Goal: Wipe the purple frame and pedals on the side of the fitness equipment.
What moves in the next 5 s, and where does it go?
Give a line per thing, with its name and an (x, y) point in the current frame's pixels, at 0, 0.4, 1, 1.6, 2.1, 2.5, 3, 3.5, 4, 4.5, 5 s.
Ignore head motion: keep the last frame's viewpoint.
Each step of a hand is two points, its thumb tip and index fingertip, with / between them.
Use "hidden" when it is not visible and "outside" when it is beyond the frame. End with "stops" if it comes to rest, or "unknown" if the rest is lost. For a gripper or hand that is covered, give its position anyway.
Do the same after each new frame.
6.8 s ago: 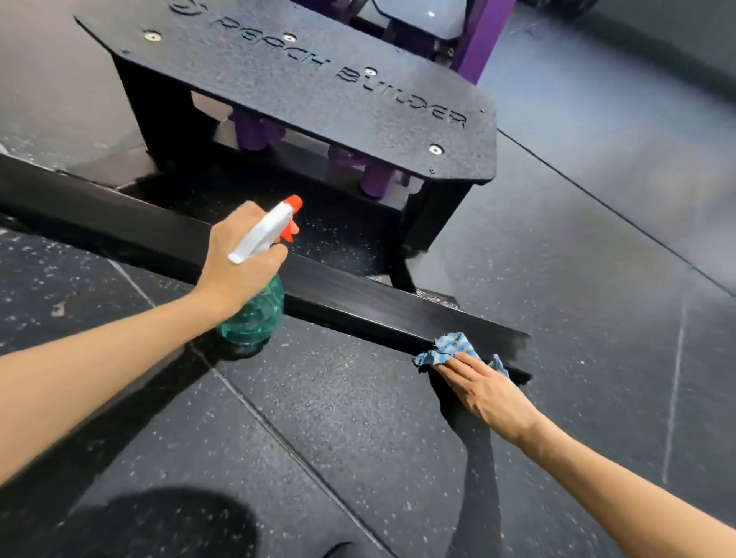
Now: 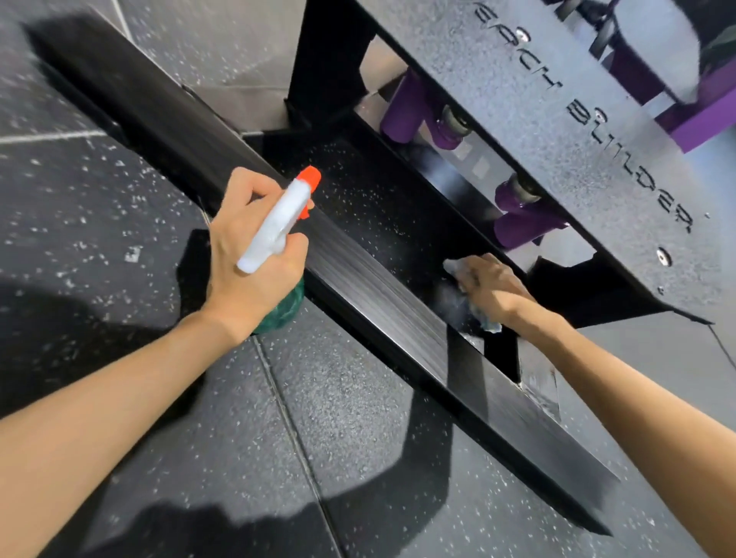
green spray bottle with white and orange trigger: hidden hidden (192, 190) (194, 192) (189, 188) (196, 193) (362, 82) outside outside outside outside
blue and grey striped rag: (469, 293) (337, 152) (309, 132) (272, 105) (327, 130) (309, 151) (349, 67) outside outside outside outside
right hand: (453, 255)/(447, 256) (353, 136)/(347, 134) unknown

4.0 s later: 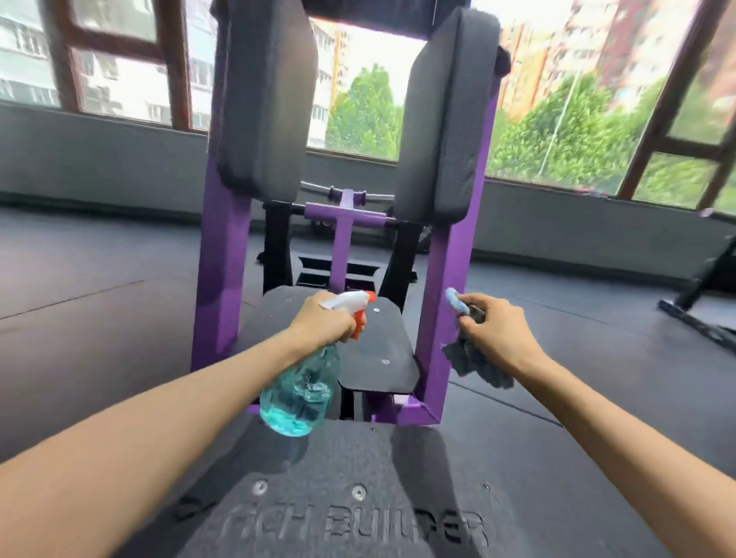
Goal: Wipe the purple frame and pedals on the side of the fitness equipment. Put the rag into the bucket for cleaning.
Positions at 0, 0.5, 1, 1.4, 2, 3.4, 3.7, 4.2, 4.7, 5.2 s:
green spray bottle with white and orange trigger: (308, 368) (334, 328) (329, 326) (332, 323) (331, 329) (149, 334) (113, 328) (122, 335) (351, 356) outside
blue and grey striped rag: (474, 345) (451, 320) (424, 330) (423, 334) (428, 271) (224, 276) (224, 296) (225, 315) (415, 365) outside
left hand: (353, 326)/(373, 320) (368, 299)/(382, 297) (347, 297)/(355, 293) (344, 296)/(354, 291) (336, 300)/(341, 292) (166, 295)/(147, 282) (135, 288)/(119, 276) (152, 300)/(141, 283) (392, 335)/(393, 311) outside
right hand: (463, 313)/(451, 298) (465, 331)/(448, 315) (427, 350)/(432, 340) (429, 353)/(434, 347) (429, 295)/(432, 297) (218, 269)/(247, 254) (215, 297)/(235, 292) (207, 311)/(237, 293) (405, 343)/(409, 348) outside

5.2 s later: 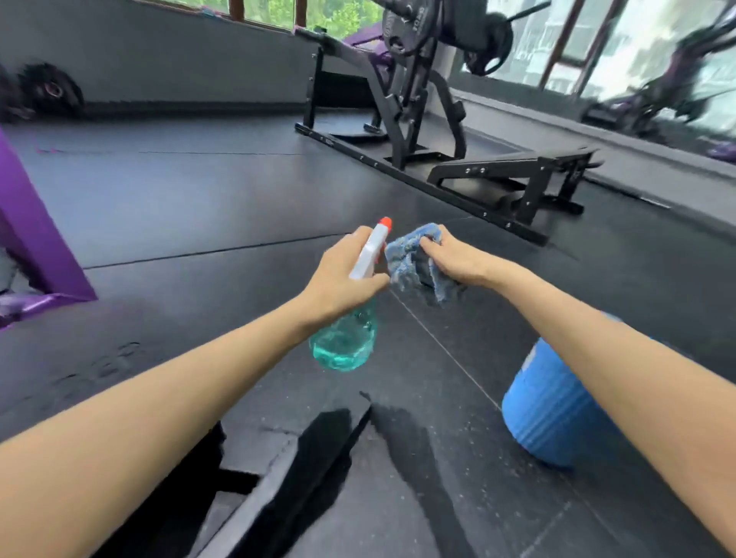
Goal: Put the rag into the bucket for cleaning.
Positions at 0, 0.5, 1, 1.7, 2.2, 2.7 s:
green spray bottle with white and orange trigger: (348, 308) (514, 360) (503, 381) (501, 388) stops
blue and grey striped rag: (420, 265) (566, 300) (597, 303) (587, 304) (569, 305) (592, 280)
left hand: (399, 279)/(389, 250) (518, 344)/(501, 326) (483, 386)/(482, 362) (580, 288)/(564, 296) (590, 283)/(595, 279) (566, 243)/(571, 240)
right hand: (427, 239)/(422, 240) (565, 282)/(561, 288) (602, 273)/(598, 278) (601, 272)/(595, 280) (598, 301)/(587, 297) (645, 272)/(642, 272)

